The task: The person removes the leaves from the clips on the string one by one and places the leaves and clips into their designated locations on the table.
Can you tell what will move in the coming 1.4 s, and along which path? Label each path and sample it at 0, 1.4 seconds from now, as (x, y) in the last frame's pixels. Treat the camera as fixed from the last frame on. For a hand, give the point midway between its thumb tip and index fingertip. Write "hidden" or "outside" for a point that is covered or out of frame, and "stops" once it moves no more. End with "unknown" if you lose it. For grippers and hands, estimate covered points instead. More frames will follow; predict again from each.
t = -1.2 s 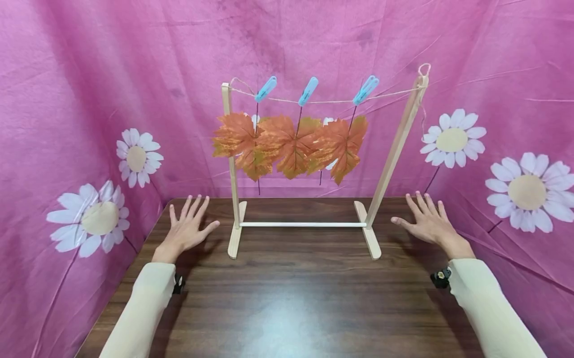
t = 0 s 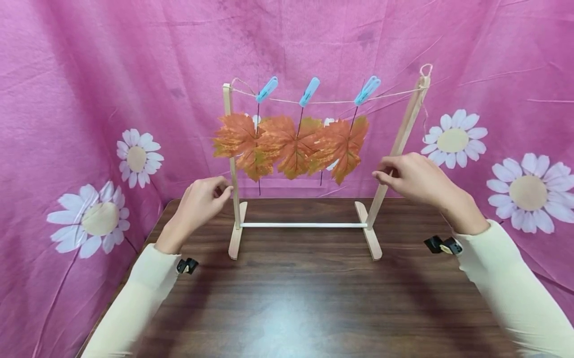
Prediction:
left hand: (234, 189) (252, 112)
right hand: (385, 177) (292, 83)

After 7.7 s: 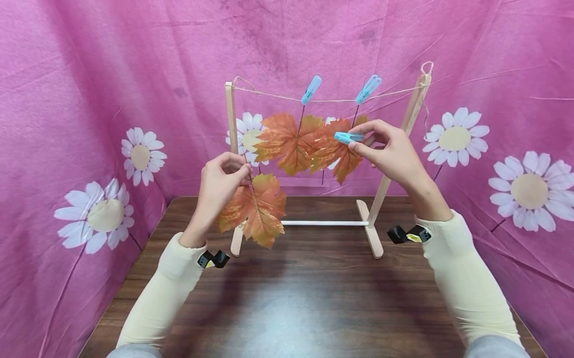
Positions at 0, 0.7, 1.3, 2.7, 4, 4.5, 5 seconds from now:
orange maple leaf: (257, 209) (266, 220) (274, 229) (283, 245) (287, 260) stops
light blue clothespin: (348, 138) (364, 160) (384, 171) (402, 198) (398, 209) (395, 214) (393, 219)
left hand: (253, 165) (265, 179) (270, 188) (272, 211) (271, 235) (269, 239) (271, 243)
right hand: (358, 139) (375, 160) (394, 172) (413, 201) (409, 212) (406, 217) (405, 223)

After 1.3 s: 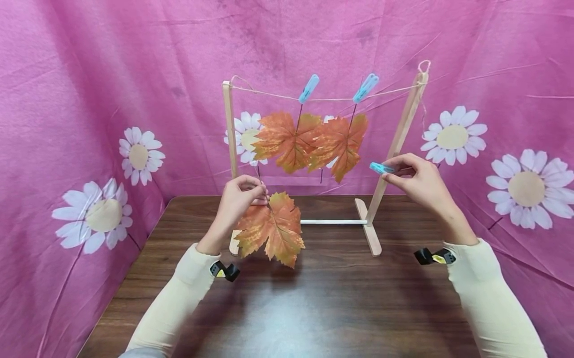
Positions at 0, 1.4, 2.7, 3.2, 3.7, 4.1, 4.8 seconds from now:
orange maple leaf: (273, 228) (282, 243) (286, 258) (287, 260) stops
light blue clothespin: (381, 169) (400, 197) (396, 208) (393, 212) (391, 218) stops
left hand: (269, 187) (270, 210) (269, 234) (267, 238) (269, 242) stops
right hand: (392, 170) (411, 199) (407, 211) (404, 215) (403, 222) stops

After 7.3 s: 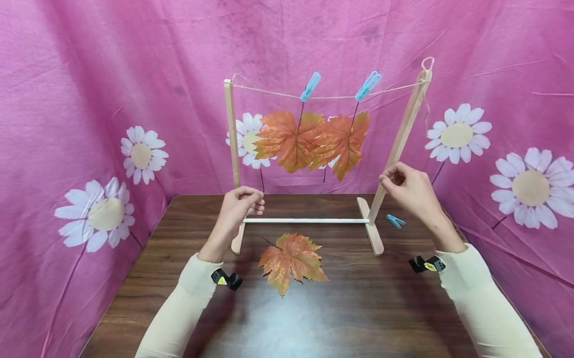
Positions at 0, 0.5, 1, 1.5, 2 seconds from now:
left hand: (266, 195) (270, 185) (275, 168) (279, 150) (286, 132)
right hand: (391, 178) (380, 166) (365, 150) (351, 135) (342, 119)

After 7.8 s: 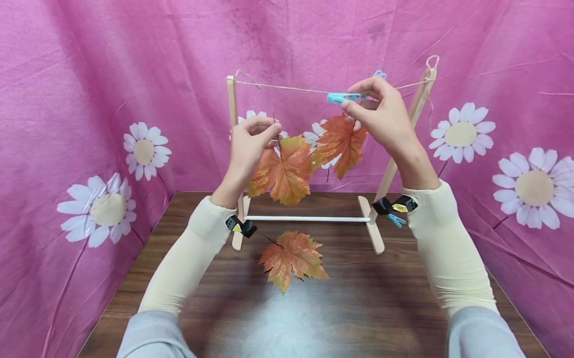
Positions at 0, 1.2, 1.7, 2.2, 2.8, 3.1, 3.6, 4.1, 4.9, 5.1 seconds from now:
orange maple leaf: (283, 170) (281, 187) (283, 197) (287, 208) (291, 225) (292, 232) (292, 242) (292, 249) (294, 255) (294, 258)
light blue clothespin: (343, 97) (352, 122) (354, 135) (360, 145) (365, 159) (370, 164) (375, 174) (381, 182) (386, 200) (386, 204)
left hand: (284, 122) (277, 143) (279, 154) (286, 168) (291, 184) (291, 191) (290, 201) (288, 209) (287, 220) (288, 223)
right hand: (353, 95) (361, 123) (365, 137) (370, 147) (377, 161) (381, 167) (386, 177) (393, 185) (397, 204) (397, 207)

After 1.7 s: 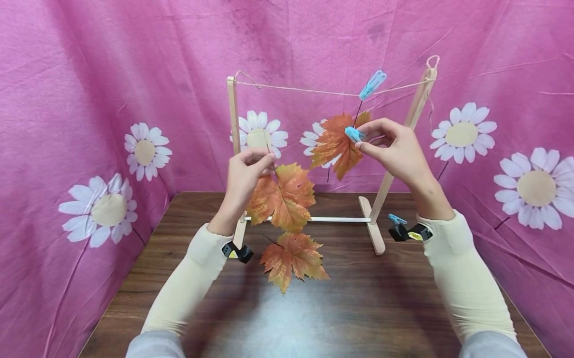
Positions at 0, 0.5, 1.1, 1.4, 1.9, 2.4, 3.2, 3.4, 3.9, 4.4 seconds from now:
orange maple leaf: (283, 197) (287, 209) (291, 225) (293, 232) (292, 242) (292, 249) (294, 256) (295, 258) stops
light blue clothespin: (354, 135) (360, 145) (366, 159) (371, 165) (375, 174) (381, 182) (386, 200) (387, 205) (387, 212) (386, 217)
left hand: (279, 154) (286, 168) (291, 184) (291, 191) (291, 201) (288, 209) (287, 220) (288, 223) (287, 230) (286, 234)
right hand: (365, 137) (371, 147) (377, 162) (382, 167) (386, 177) (393, 185) (398, 204) (398, 207) (398, 216) (397, 222)

